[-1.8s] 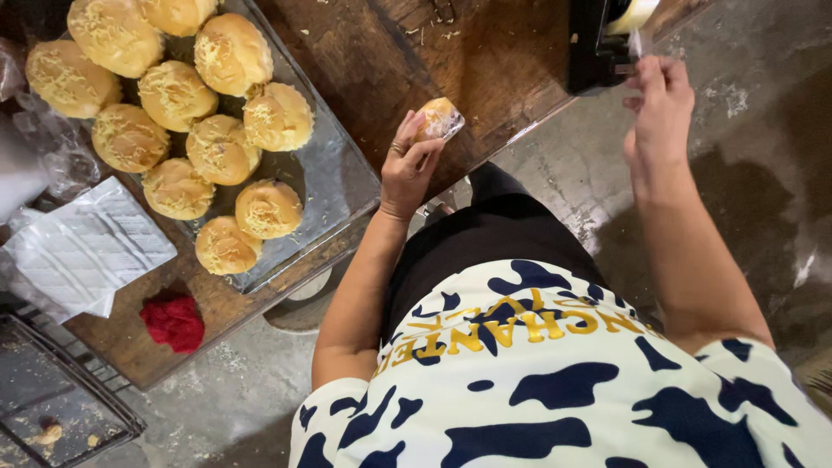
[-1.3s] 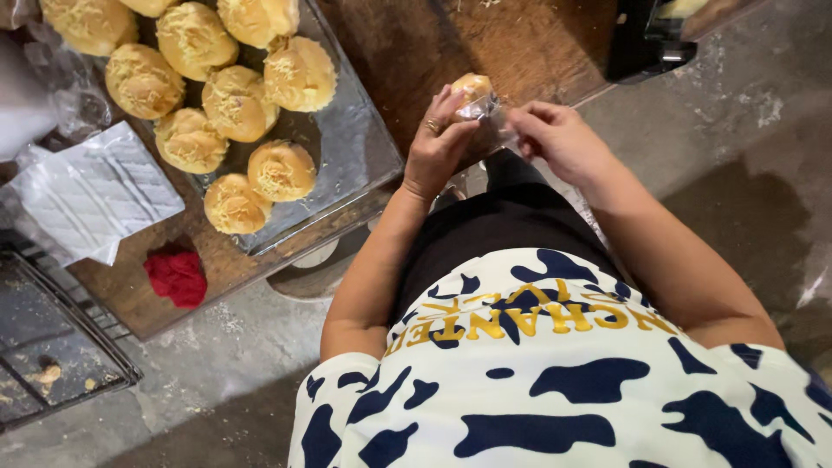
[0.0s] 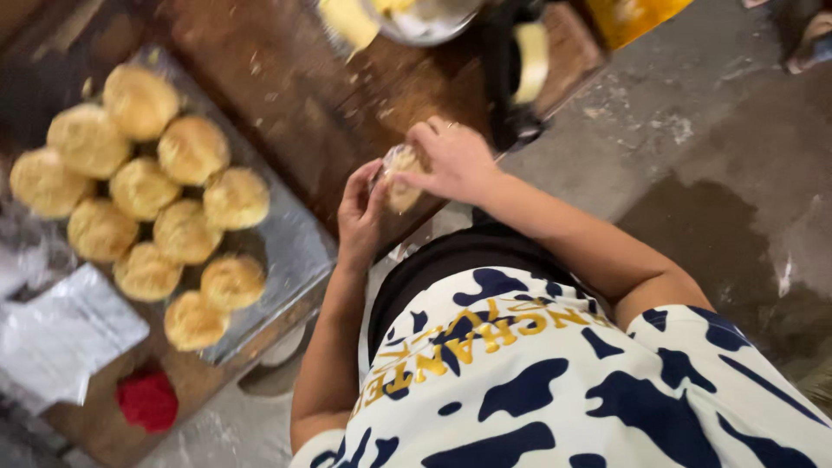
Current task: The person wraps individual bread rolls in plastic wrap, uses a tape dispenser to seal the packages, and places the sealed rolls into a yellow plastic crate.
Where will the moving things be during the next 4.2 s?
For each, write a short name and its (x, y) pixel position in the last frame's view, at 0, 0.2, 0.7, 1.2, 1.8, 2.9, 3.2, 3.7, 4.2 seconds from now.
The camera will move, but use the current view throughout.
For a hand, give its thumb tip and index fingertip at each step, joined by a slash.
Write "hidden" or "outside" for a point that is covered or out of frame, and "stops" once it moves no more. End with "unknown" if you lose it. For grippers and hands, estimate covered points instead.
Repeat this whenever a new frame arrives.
plastic-wrapped bread roll: (402, 177) (434, 160) (578, 60) hidden hidden hidden hidden hidden hidden
clear printed plastic wrapper: hidden hidden hidden hidden hidden hidden hidden (184, 309) (363, 110)
left hand: (383, 187)/(378, 167) (411, 166)/(413, 152) (546, 77)/(530, 45) (475, 104)/(458, 89) (306, 196)/(287, 196) (210, 307)/(208, 302) (189, 306)/(198, 308) (225, 339)/(214, 347) (417, 177)/(404, 157)
right hand: (402, 179)/(418, 147) (428, 143)/(424, 121) (588, 44)/(583, 3) outside outside (317, 218)/(296, 224) (252, 280)/(229, 276) (173, 290)/(179, 302) (367, 114)/(369, 105)

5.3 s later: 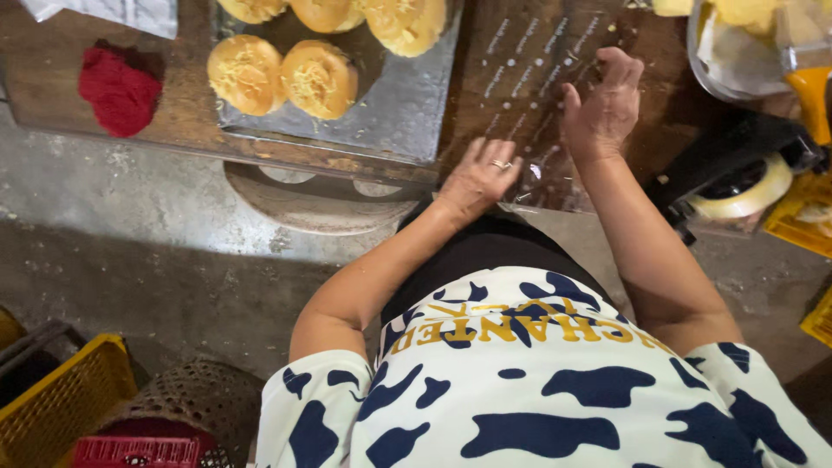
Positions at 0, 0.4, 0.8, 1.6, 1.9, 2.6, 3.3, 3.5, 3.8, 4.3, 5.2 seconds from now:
cheese-topped bread roll: (406, 21) (406, 21) (378, 14) (541, 134) (542, 137) (527, 128) (522, 126) (521, 124) (521, 126) (533, 146) (600, 175)
clear printed plastic wrapper: (536, 97) (553, 84) (544, 81) (533, 91) (528, 89) (520, 85) (499, 88) (497, 90) (499, 104) (512, 128) (532, 135)
left hand: (505, 177)/(520, 157) (513, 190)/(520, 176) (514, 201)/(526, 192) (498, 202)/(506, 191) (509, 146)/(504, 136) (508, 148)/(529, 112) (511, 131)/(524, 93) (507, 132)/(523, 96) (504, 132)/(525, 96) (513, 134)/(541, 113) (510, 164)/(528, 133)
right hand: (566, 86)/(597, 58) (462, 21)/(451, 15) (423, 25)/(422, 12) (525, 170)/(522, 156) (543, 158)/(549, 140) (540, 108)/(550, 101) (532, 58)/(537, 42) (534, 57)/(540, 45) (531, 81)/(535, 78) (537, 137)/(534, 123) (684, 248)/(690, 251)

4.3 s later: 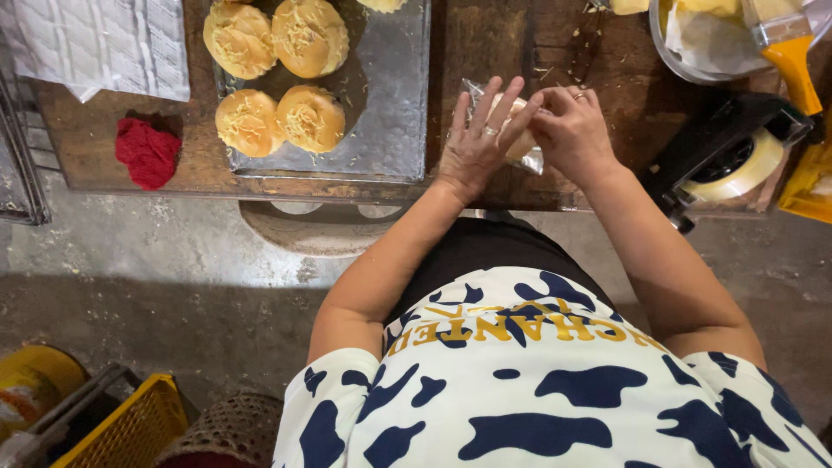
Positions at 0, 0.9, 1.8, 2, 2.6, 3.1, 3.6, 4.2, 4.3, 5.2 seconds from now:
cheese-topped bread roll: (510, 126) (518, 129) (526, 134) (525, 130) (524, 128) (527, 134) (516, 139) (525, 131) (524, 133) (518, 140)
clear printed plastic wrapper: (507, 124) (529, 128) (531, 133) (527, 125) (525, 122) (537, 131) (520, 137) (530, 124) (529, 126) (521, 138)
left hand: (510, 130)/(530, 103) (513, 160)/(524, 126) (503, 157)/(526, 133) (501, 159)/(524, 134) (508, 162)/(521, 144) (529, 179)/(527, 139) (519, 131)/(515, 103) (497, 146)/(534, 128) (496, 147)/(533, 130) (519, 140)/(526, 109)
right hand: (533, 128)/(527, 116) (709, 215)/(716, 218) (597, 227)/(587, 229) (557, 161)/(546, 172) (528, 125)/(542, 139) (529, 162)/(542, 171) (543, 148)/(547, 140) (528, 168)/(545, 131) (526, 171)/(544, 134) (534, 139)/(542, 117)

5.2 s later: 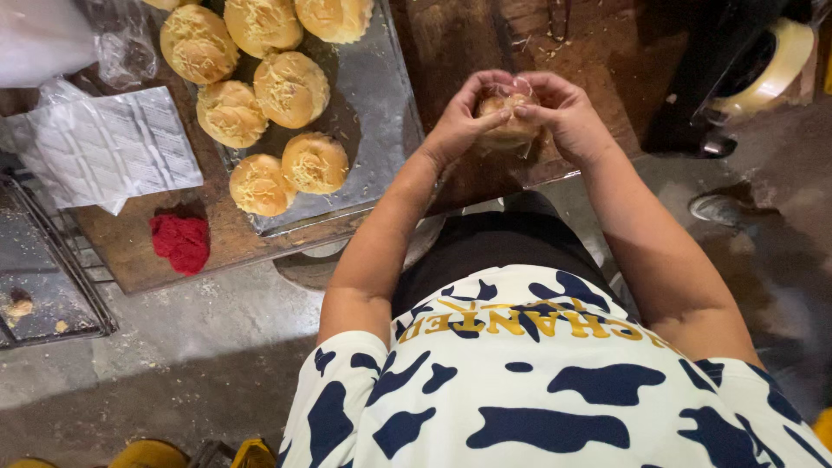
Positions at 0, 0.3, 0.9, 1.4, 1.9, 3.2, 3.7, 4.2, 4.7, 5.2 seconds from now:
cheese-topped bread roll: (506, 117) (508, 122) (525, 116) (530, 127) (529, 125) (520, 96) (521, 90) (509, 109) (502, 89) (507, 89)
clear printed plastic wrapper: (507, 114) (508, 125) (525, 115) (533, 128) (530, 126) (521, 94) (521, 90) (515, 109) (509, 80) (510, 80)
left hand: (506, 117)/(504, 85) (501, 110)/(502, 103) (508, 139)/(510, 127) (518, 150)/(518, 143) (519, 152)/(520, 145) (507, 113)/(508, 84) (508, 125)/(494, 56) (494, 133)/(501, 85) (496, 116)/(464, 73) (496, 117)/(502, 80)
right hand: (519, 110)/(520, 87) (516, 136)/(517, 103) (546, 140)/(543, 121) (722, 129)/(720, 128) (631, 169)/(622, 173) (527, 97)/(549, 96) (518, 94)/(530, 60) (551, 68)/(558, 57) (561, 91)/(562, 75) (519, 122)/(525, 80)

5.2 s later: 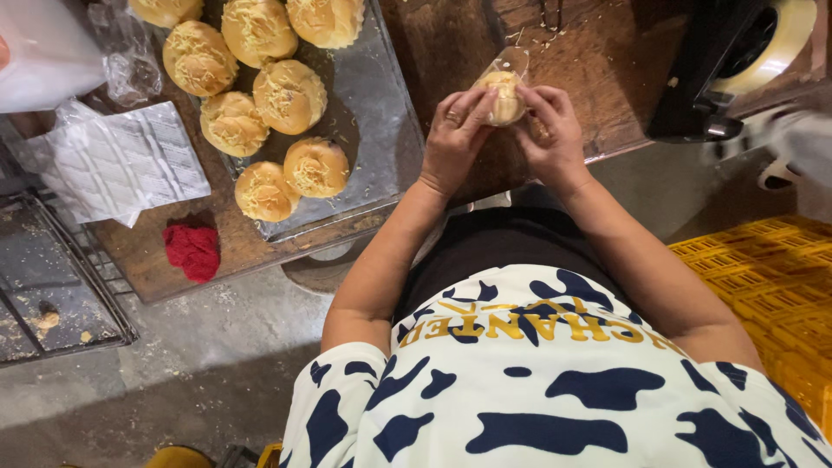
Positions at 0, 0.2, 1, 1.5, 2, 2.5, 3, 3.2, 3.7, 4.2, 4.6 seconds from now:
cheese-topped bread roll: (501, 97) (500, 99) (493, 107) (495, 109) (495, 111) (505, 113) (504, 109) (509, 105) (516, 115) stops
clear printed plastic wrapper: (503, 88) (502, 90) (495, 100) (495, 108) (495, 110) (505, 113) (504, 109) (509, 105) (518, 115) stops
left hand: (491, 126)/(494, 90) (486, 127)/(499, 95) (492, 109)/(481, 72) (495, 102)/(494, 90) (494, 110)/(496, 97) (497, 117)/(497, 104) (506, 134)/(505, 112) (507, 130)/(508, 114) (505, 138)/(508, 127) (508, 142)/(511, 132) (512, 141)/(517, 132)
right hand: (514, 129)/(518, 88) (508, 134)/(508, 92) (500, 105)/(520, 75) (500, 102)/(506, 92) (504, 116)/(509, 93) (508, 124)/(507, 107) (513, 125)/(509, 111) (515, 124)/(514, 113) (696, 105)/(726, 82) (740, 126)/(737, 126) (625, 162)/(617, 169)

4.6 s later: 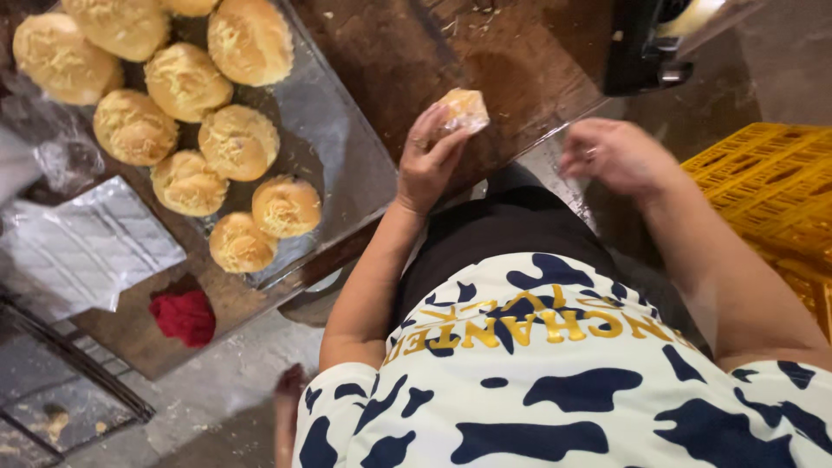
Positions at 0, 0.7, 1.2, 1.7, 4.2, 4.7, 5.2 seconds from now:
cheese-topped bread roll: (462, 112) (455, 110) (453, 112) (443, 107) hidden hidden hidden
clear printed plastic wrapper: (463, 113) (455, 110) (453, 112) (443, 107) hidden hidden hidden
clear printed plastic wrapper: hidden hidden hidden hidden hidden (201, 224) (109, 351)
left hand: (460, 140)/(462, 131) (462, 146)/(459, 137) (454, 144)/(439, 103) (440, 120)/(397, 76) (211, 239)/(195, 250) (201, 233)/(205, 234) (117, 356)/(115, 340)
right hand: (578, 133)/(572, 142) (467, 122)/(482, 133) (458, 116)/(478, 116) (457, 110)/(488, 95) unknown

